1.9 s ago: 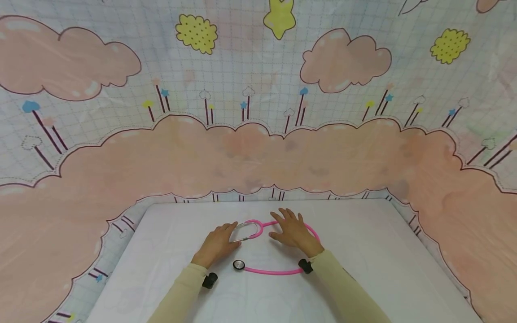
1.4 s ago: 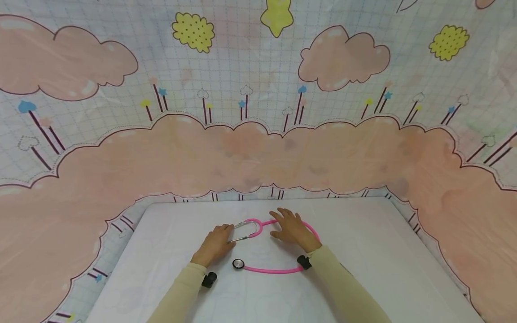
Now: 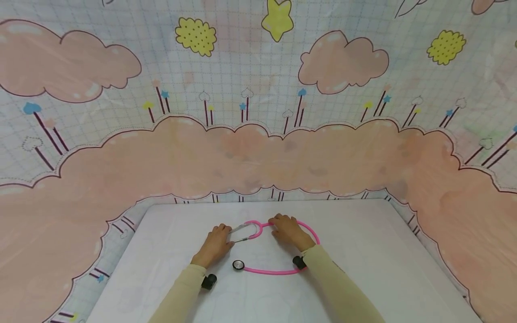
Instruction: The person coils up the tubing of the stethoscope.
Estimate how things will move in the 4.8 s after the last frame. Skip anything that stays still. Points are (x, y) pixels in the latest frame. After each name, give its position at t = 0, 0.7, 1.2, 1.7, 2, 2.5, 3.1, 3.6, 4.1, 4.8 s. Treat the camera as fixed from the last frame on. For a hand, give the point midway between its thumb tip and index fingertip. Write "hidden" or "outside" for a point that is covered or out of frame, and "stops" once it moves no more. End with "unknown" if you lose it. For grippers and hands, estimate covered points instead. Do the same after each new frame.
pink stethoscope: (263, 226) (266, 230) (266, 225) (266, 221) (267, 219) (267, 215) (261, 208) (264, 213) (269, 222) (284, 247)
left hand: (227, 236) (228, 239) (229, 241) (229, 237) (236, 232) (234, 228) (228, 225) (230, 230) (236, 237) (246, 252)
right hand: (265, 229) (268, 229) (268, 224) (268, 220) (270, 220) (277, 219) (292, 217) (301, 212) (303, 213) (299, 207)

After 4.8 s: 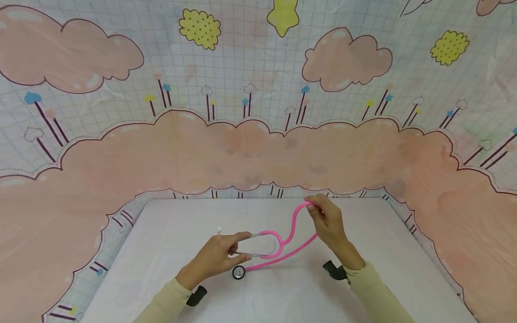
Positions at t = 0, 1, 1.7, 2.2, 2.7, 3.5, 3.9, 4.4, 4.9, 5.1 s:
pink stethoscope: (284, 243) (296, 253) (299, 249) (296, 243) (293, 241) (285, 231) (276, 218) (259, 208) (247, 204) (246, 204)
left hand: (246, 248) (260, 254) (265, 251) (262, 244) (260, 237) (256, 233) (250, 226) (235, 215) (225, 211) (224, 212)
right hand: (300, 204) (273, 206) (260, 214) (255, 223) (255, 225) (257, 226) (256, 233) (259, 238) (263, 247) (266, 248)

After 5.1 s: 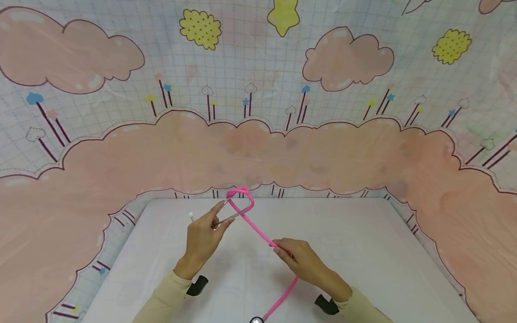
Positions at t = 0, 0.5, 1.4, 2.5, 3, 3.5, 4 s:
pink stethoscope: (247, 204) (251, 205) (264, 222) (282, 253) (286, 265) (288, 263) (273, 239)
left hand: (224, 212) (230, 213) (240, 225) (260, 254) (265, 263) (268, 261) (255, 242)
right hand: (267, 248) (269, 253) (279, 236) (277, 229) (277, 233) (276, 235) (270, 226)

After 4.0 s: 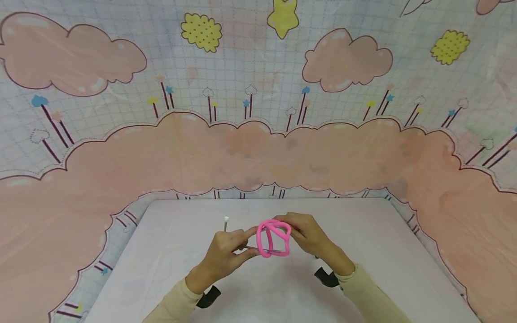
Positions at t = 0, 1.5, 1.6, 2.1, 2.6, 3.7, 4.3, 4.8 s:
pink stethoscope: (274, 239) (249, 206) (248, 206) (252, 211) (258, 216) (267, 230) (275, 244) (280, 251)
left hand: (255, 241) (236, 216) (235, 215) (238, 219) (243, 222) (251, 235) (260, 246) (264, 253)
right hand: (270, 225) (273, 239) (272, 240) (272, 247) (273, 251) (272, 248) (276, 242) (276, 240)

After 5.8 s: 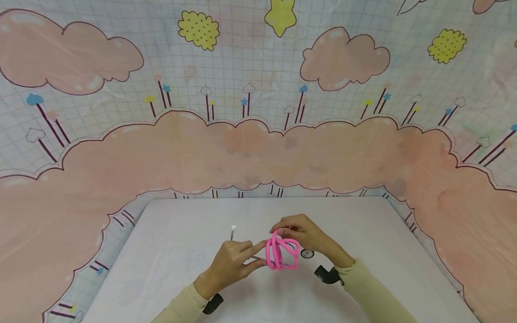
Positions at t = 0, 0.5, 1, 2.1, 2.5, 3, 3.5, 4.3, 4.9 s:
pink stethoscope: (280, 252) (274, 242) (264, 228) (259, 224) (259, 225) (260, 228) (264, 228) (269, 229) (272, 231)
left hand: (263, 254) (258, 245) (250, 234) (245, 230) (244, 230) (246, 232) (250, 233) (255, 235) (259, 238)
right hand: (270, 233) (266, 231) (264, 235) (265, 246) (263, 250) (265, 250) (267, 248) (274, 241) (279, 236)

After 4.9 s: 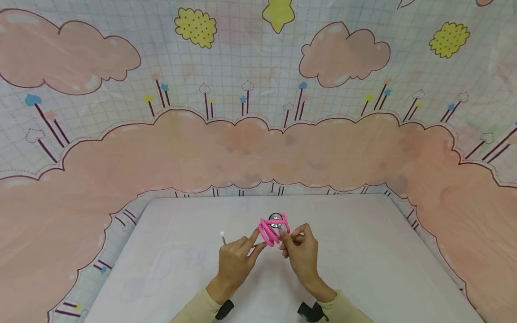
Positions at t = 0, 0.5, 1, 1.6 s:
right hand: (279, 235) (273, 228) (272, 226) (270, 222)

